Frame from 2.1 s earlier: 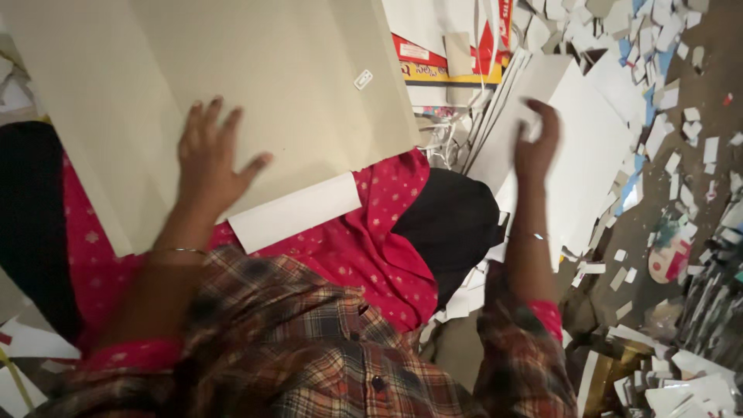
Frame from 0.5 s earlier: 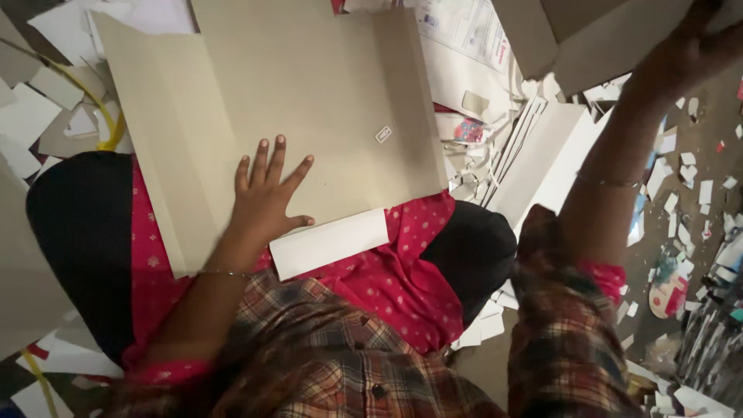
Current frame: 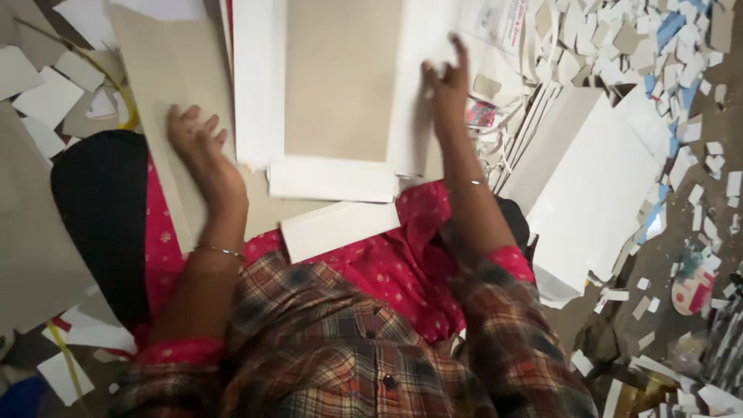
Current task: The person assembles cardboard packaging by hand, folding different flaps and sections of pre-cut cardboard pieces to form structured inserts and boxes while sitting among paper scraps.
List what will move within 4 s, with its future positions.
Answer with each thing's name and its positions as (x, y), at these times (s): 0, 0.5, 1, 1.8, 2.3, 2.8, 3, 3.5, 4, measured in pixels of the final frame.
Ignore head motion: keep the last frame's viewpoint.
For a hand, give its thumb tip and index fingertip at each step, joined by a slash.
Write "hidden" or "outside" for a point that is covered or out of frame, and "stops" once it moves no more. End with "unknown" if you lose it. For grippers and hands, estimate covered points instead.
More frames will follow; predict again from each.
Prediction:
white cardboard box blank: (342, 75) (328, 95) (324, 122) (312, 117) (311, 106) (316, 55) (310, 47) (300, 42) (315, 64)
small white cardboard tab: hidden hidden (290, 178) (291, 168) (309, 192) hidden hidden hidden hidden
small white cardboard tab: hidden hidden (369, 197) (364, 171) hidden hidden hidden hidden hidden
left hand: (228, 128)/(194, 108) (319, 217)/(317, 163) (315, 232)/(310, 211) (303, 185)/(279, 153) (322, 193)/(307, 180) (27, 94)/outside (244, 111)/(140, 56) (259, 62)/(217, 46) (195, 57)/(196, 42)
right hand: (432, 69)/(463, 43) (350, 216)/(343, 170) (360, 231)/(346, 213) (362, 181)/(373, 165) (323, 162)/(312, 175) (320, 142)/(315, 141) (342, 119)/(352, 92) (354, 102)/(370, 80) (428, 113)/(440, 65)

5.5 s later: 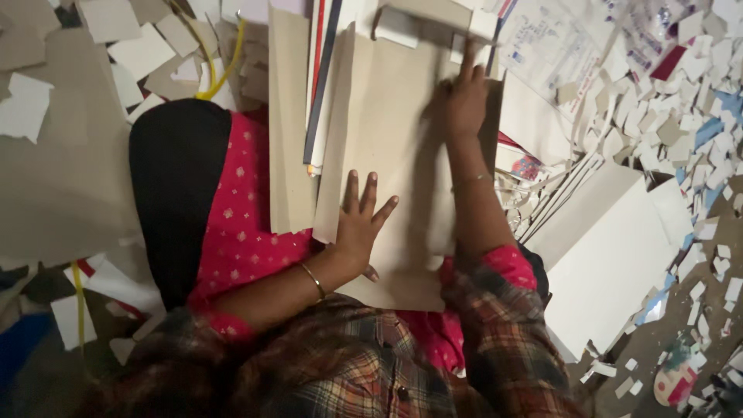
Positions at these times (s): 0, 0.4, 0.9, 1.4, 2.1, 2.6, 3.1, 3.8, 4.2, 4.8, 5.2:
white cardboard box blank: (409, 145) (408, 143) (412, 140) (416, 143) (415, 156) (654, 217) (426, 152) (411, 161) (557, 240) (611, 278) (603, 280)
navy cardboard box blank: hidden hidden hidden hidden hidden (396, 122) hidden hidden (371, 117) stops
small white cardboard tab: (397, 27) (397, 27) (395, 42) (415, 59) hidden hidden hidden hidden hidden hidden hidden
left hand: (371, 281)/(396, 197) (371, 281)/(396, 199) (370, 279)/(398, 202) (370, 278)/(395, 204) (390, 266)/(394, 198) (369, 193)/(353, 161) (351, 200)/(345, 184) (335, 202)/(314, 167) (485, 253)/(475, 227) (562, 253)/(581, 216) (573, 289)/(587, 259)
right hand: (447, 82)/(468, 43) (451, 61)/(467, 46) (422, 35)/(428, 16) (402, 58)/(420, 52) (486, 191)/(506, 173) (658, 290)/(696, 268) (384, 251)/(377, 220) (539, 182)/(535, 198) (717, 326)/(733, 330) (649, 358)/(651, 371) (647, 359)/(670, 378)

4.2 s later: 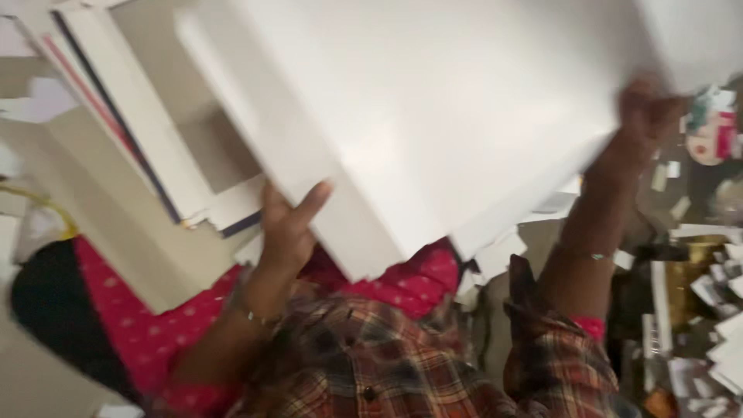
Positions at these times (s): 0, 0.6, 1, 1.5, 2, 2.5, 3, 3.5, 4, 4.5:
white cardboard box blank: (447, 104) (558, 95) (550, 103) (572, 101) (589, 82) (569, 87) (571, 79) stops
navy cardboard box blank: (174, 81) (174, 81) (174, 81) (174, 81) (174, 81) (174, 81) (297, 80) (291, 78) (294, 92) (302, 97)
navy and white cardboard tab: hidden hidden hidden hidden hidden hidden hidden hidden (280, 182) (296, 182)
navy and white cardboard tab: hidden hidden hidden hidden hidden hidden hidden hidden (351, 149) (352, 164)
left hand: (327, 183)/(312, 160) (480, 108)/(475, 58) (502, 139)/(502, 100) (498, 126)/(465, 124) (477, 144)/(468, 132) (470, 143)/(464, 133) (410, 163)/(413, 148) (286, 184)/(290, 158) (330, 228)/(312, 208) (303, 193)/(281, 176)
right hand: (641, 95)/(660, 88) (627, 154)/(638, 163) (627, 155)/(658, 160) (549, 138)/(576, 123) (596, 38)/outside (536, 50)/outside (563, 57)/(570, 47) (353, 174)/(330, 144) (370, 200)/(349, 171) (359, 170)/(358, 156)

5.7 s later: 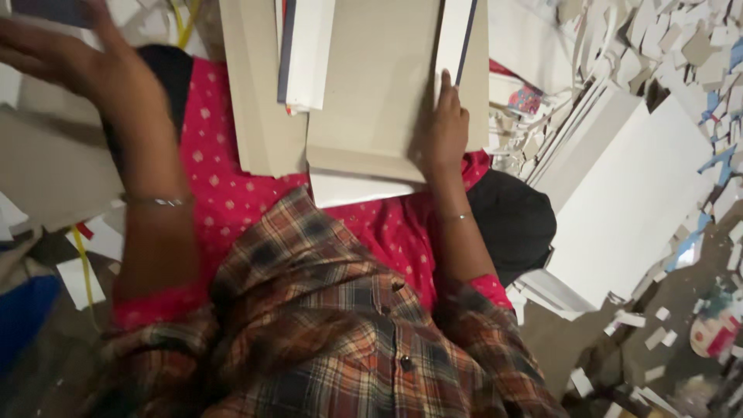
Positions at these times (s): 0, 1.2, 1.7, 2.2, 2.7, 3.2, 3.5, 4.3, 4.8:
navy cardboard box blank: (381, 70) (385, 101) (392, 97) (389, 98) (391, 92) (374, 94) (371, 90) (376, 84) (373, 90)
left hand: (130, 36)/(31, 21) (332, 66)/(271, 12) (331, 65)/(288, 7) (316, 55)/(309, 6) (303, 63)/(312, 28) (260, 55)/(265, 22) (259, 65)/(268, 24) (267, 70)/(268, 16) (267, 67)/(263, 8)
right hand: (431, 118)/(448, 72) (436, 52)/(446, 23) (448, 70)/(455, 28) (398, 27)/outside outside outside outside outside outside

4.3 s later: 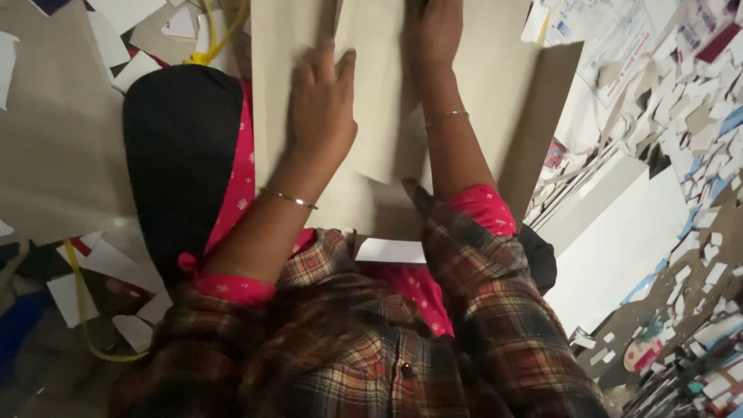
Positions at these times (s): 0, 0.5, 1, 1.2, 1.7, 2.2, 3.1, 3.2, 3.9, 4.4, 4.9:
navy cardboard box blank: (424, 116) (419, 122) (440, 144) (453, 139) (564, 170) (457, 102) (524, 130) (614, 169) (645, 253) (627, 256) (627, 256)
yellow-edged printed box blank: hidden hidden hidden hidden hidden hidden hidden hidden (481, 110) (451, 109) (446, 114)
left hand: (336, 102)/(349, 52) (335, 98)/(346, 44) (345, 81)/(338, 59) (364, 87)/(348, 47) (350, 45)/(369, 36) (349, 63)/(351, 44) (400, 148)/(390, 70) (476, 193)/(488, 108) (414, 175)/(413, 160) (389, 165)/(392, 136) (383, 174)/(370, 124)
right hand: outside (462, 25)/(466, 20) (334, 151)/(359, 85) (347, 199)/(409, 128) (575, 219)/(629, 177) (536, 187)/(549, 162) (540, 248)/(565, 242) (599, 277)/(629, 279) (611, 313)/(621, 325) (646, 327)/(661, 343) (460, 179)/(484, 145)

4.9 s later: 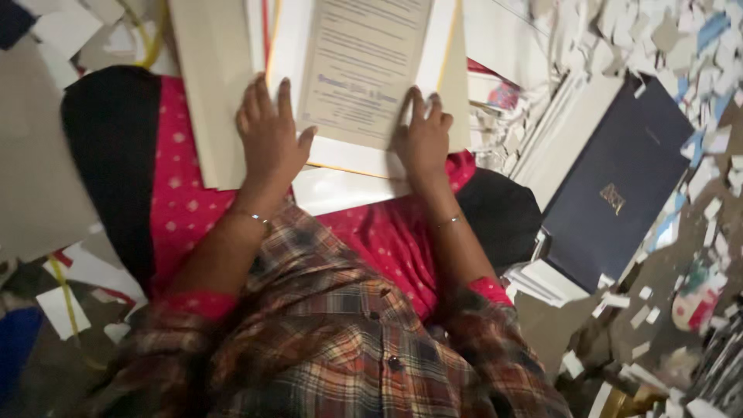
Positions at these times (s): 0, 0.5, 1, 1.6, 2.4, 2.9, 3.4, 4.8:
yellow-edged printed box blank: (366, 58) (362, 62) (357, 67) (356, 81) (359, 89) (350, 90) stops
yellow and white cardboard tab: hidden hidden hidden (393, 165) (396, 170) (386, 158) (397, 148) (395, 152)
left hand: (315, 129)/(285, 78) (308, 130)/(298, 95) (347, 175)/(345, 138) (347, 202)/(357, 174) (309, 166)/(311, 143) (310, 175)/(318, 163) (339, 170)/(344, 149) (370, 180)/(371, 136)
right hand: (406, 128)/(418, 85) (407, 133)/(427, 80) (405, 116)/(408, 103) (410, 127)/(410, 98) (417, 159)/(421, 140) (387, 172)/(399, 145) (396, 152)/(407, 143) (422, 132)/(406, 115)

